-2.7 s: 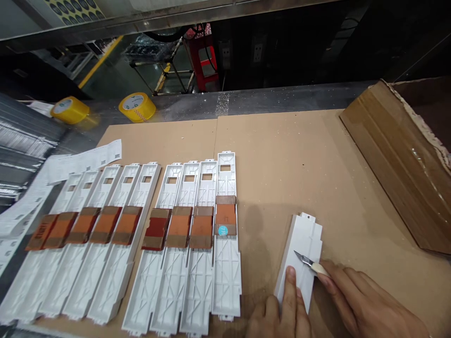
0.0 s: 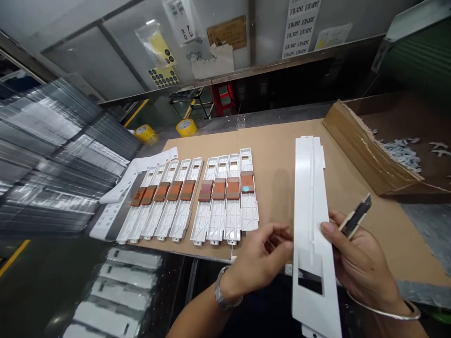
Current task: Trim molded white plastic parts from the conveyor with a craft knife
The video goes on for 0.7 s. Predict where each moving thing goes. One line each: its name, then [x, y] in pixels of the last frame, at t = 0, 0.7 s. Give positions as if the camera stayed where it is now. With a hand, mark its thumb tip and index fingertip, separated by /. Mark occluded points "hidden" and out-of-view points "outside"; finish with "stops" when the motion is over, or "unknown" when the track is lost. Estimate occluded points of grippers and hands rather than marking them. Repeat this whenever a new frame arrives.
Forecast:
long white molded plastic part: [312, 230] [308, 222]
left hand: [295, 242]/[293, 229] [305, 304]/[294, 267]

